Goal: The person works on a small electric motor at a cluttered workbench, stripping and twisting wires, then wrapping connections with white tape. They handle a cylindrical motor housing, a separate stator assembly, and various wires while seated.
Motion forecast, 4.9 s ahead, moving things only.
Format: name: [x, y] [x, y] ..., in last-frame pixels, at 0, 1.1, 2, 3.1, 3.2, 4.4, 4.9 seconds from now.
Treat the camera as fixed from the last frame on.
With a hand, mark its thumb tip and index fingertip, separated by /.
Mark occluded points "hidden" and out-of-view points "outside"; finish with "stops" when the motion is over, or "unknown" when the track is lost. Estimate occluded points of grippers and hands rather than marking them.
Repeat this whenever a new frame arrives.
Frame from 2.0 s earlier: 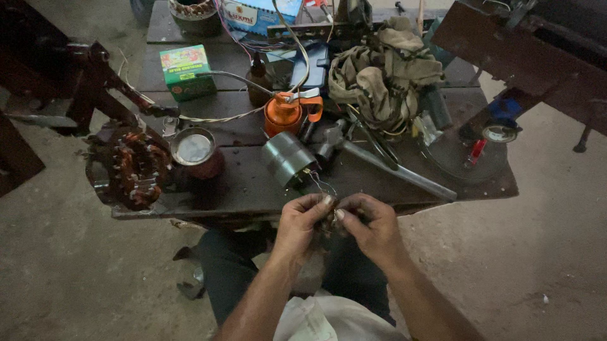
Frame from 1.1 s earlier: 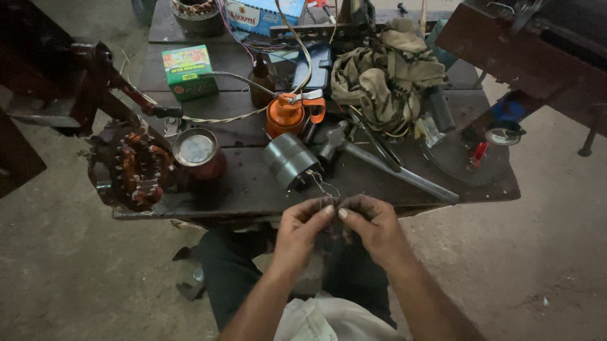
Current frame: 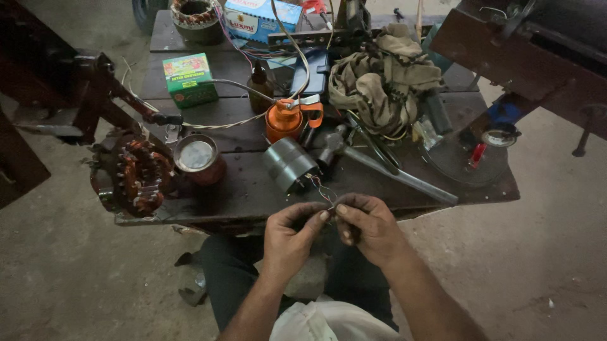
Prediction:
thin motor lead wires: [326, 196] [321, 188] [321, 186] [317, 186] [320, 188] [327, 195] [327, 194]
left hand: [323, 215]/[327, 208] [322, 204]/[327, 195] [315, 208]/[323, 190] [313, 218]/[324, 194] [313, 220]/[325, 196] [325, 226]/[329, 206] [322, 226]/[302, 199]
right hand: [343, 208]/[337, 210] [338, 205]/[346, 187] [336, 202]/[341, 193] [338, 211]/[341, 201] [339, 212]/[340, 205] [337, 213]/[335, 207] [347, 209]/[343, 208]

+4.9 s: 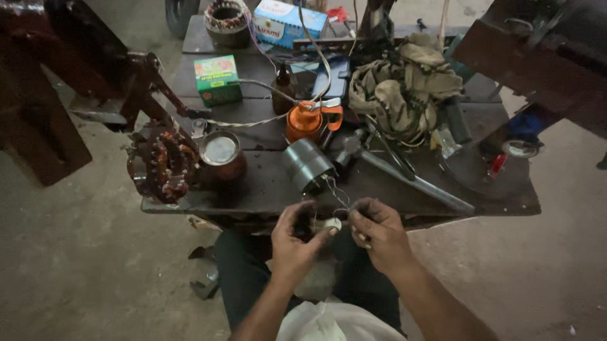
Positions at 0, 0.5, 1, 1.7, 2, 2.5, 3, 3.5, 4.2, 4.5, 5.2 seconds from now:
small white cylindrical capacitor: [332, 224] [326, 237] hidden hidden hidden hidden hidden hidden [339, 209] [339, 209] hidden
thin motor lead wires: [340, 197] [338, 196] [338, 196] [338, 194] [337, 193] [334, 197] [333, 194] [329, 190] [331, 189] [330, 188] [336, 191]
left hand: [333, 229]/[314, 201] [321, 236]/[323, 229] [344, 280]/[355, 273] [323, 227]/[329, 220] [321, 222]/[325, 219] [325, 218]/[329, 209] [326, 208]/[329, 199] [327, 207]/[329, 202] [335, 197]/[334, 197] [335, 196]/[334, 198] [334, 208]/[334, 204]
right hand: [358, 213]/[354, 212] [354, 216]/[353, 216] [348, 213]/[355, 207] [355, 213]/[356, 199] [351, 208]/[349, 192] [346, 219]/[346, 210] [344, 218]/[342, 208] [347, 199]/[352, 188] [346, 214]/[347, 207] [353, 213]/[352, 212] [353, 210]/[350, 209]

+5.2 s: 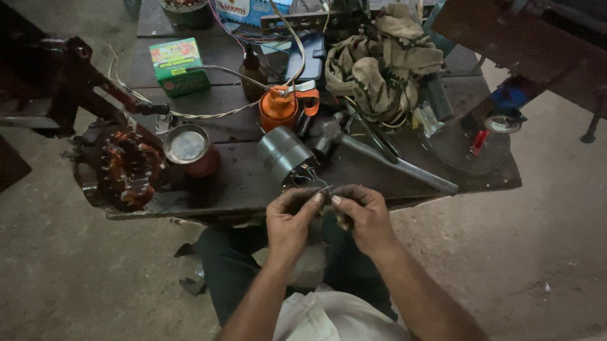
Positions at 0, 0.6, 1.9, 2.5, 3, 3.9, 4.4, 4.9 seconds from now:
left hand: [318, 200]/[319, 195] [318, 206]/[318, 199] [328, 213]/[320, 205] [321, 200]/[321, 195] [322, 198]/[322, 195] [323, 199]/[324, 195] [325, 199]/[324, 196] [327, 201]/[332, 183]
right hand: [339, 200]/[335, 199] [338, 200]/[333, 199] [334, 211]/[340, 206] [334, 197]/[351, 188] [334, 197]/[343, 187] [334, 198]/[340, 191] stops

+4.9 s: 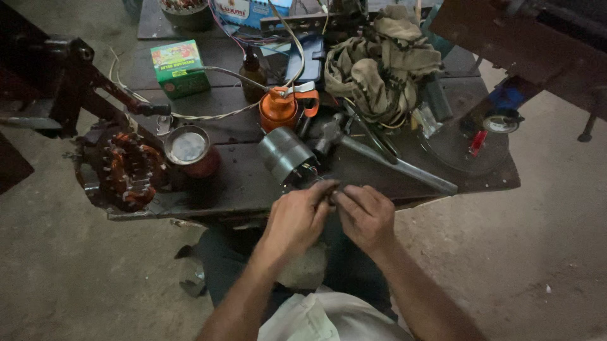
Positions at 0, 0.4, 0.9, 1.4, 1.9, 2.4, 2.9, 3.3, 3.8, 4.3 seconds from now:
left hand: [327, 201]/[332, 182] [326, 194]/[327, 182] [323, 190]/[324, 176] [322, 190]/[325, 180] [316, 199]/[320, 180] [319, 198]/[322, 182] [318, 198]/[320, 182] [317, 200]/[320, 183] [316, 202]/[321, 183] [318, 212]/[301, 191]
right hand: [335, 199]/[337, 193] [339, 193]/[342, 187] [338, 199]/[340, 182] [341, 195]/[338, 188] [335, 203]/[336, 190] [333, 198]/[340, 192] [344, 192]/[350, 182] [336, 195]/[337, 193] [335, 198]/[340, 191] [347, 188]/[347, 189]

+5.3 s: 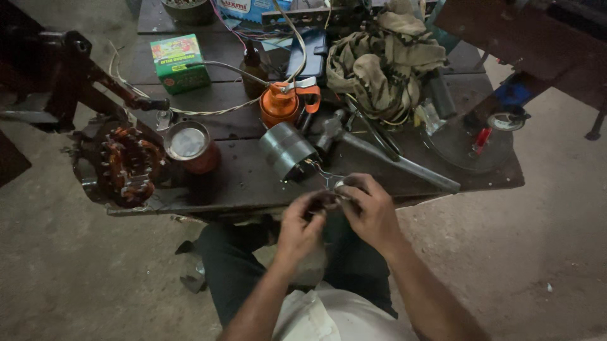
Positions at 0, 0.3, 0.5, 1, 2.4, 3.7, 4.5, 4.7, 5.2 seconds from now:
small white cylindrical capacitor: [340, 185] [349, 170] [348, 168] [352, 162] stops
left hand: [321, 213]/[325, 192] [316, 193]/[321, 185] [324, 179]/[330, 177] [311, 183]/[321, 188] [311, 179]/[318, 182] [319, 179]/[325, 182] [321, 179]/[328, 181] [322, 181]/[329, 183] [320, 190]/[331, 189]
right hand: [341, 199]/[341, 186] [349, 191]/[348, 176] [348, 191]/[347, 176] [352, 193]/[354, 175] [341, 187]/[338, 191] [334, 191]/[336, 186] [338, 196]/[351, 189] [334, 193]/[339, 188] [342, 208]/[341, 207]

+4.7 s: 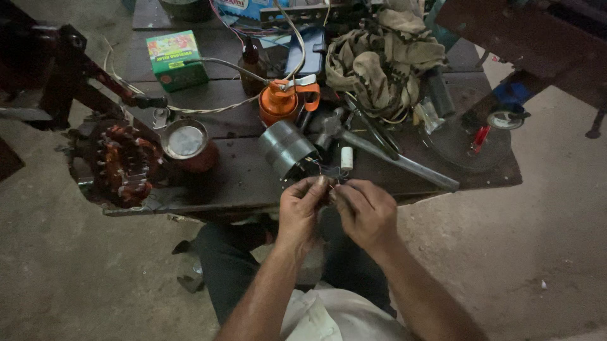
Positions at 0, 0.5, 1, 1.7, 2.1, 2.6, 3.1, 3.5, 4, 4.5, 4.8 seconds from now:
thin motor lead wires: [329, 178] [332, 187] [326, 194] stops
beige twisted power cord: [235, 104] [235, 104] [235, 104] [235, 104] [235, 120] [212, 57] outside outside [514, 182] outside [585, 187]
orange oil can with long spout: [278, 102] [278, 102] [278, 102] [278, 102] [278, 102] [291, 124] [290, 128] [288, 123] [286, 117] stops
left hand: [322, 182]/[329, 184] [321, 190]/[331, 189] [250, 180]/[236, 163] [240, 149]/[236, 135] [233, 135]/[232, 130] [212, 101]/[204, 72] [209, 60]/outside outside [477, 304]/[532, 276] [252, 134]/[233, 108] [267, 97]/[232, 75]
right hand: [335, 194]/[340, 188] [341, 209]/[341, 208] [367, 201]/[364, 200] [348, 157]/[358, 135] [310, 121]/[309, 83] [325, 117]/[325, 101] [326, 126]/[322, 106] [319, 159]/[319, 130] [502, 140]/[453, 101] [524, 182]/[511, 161] [504, 193]/[497, 177]

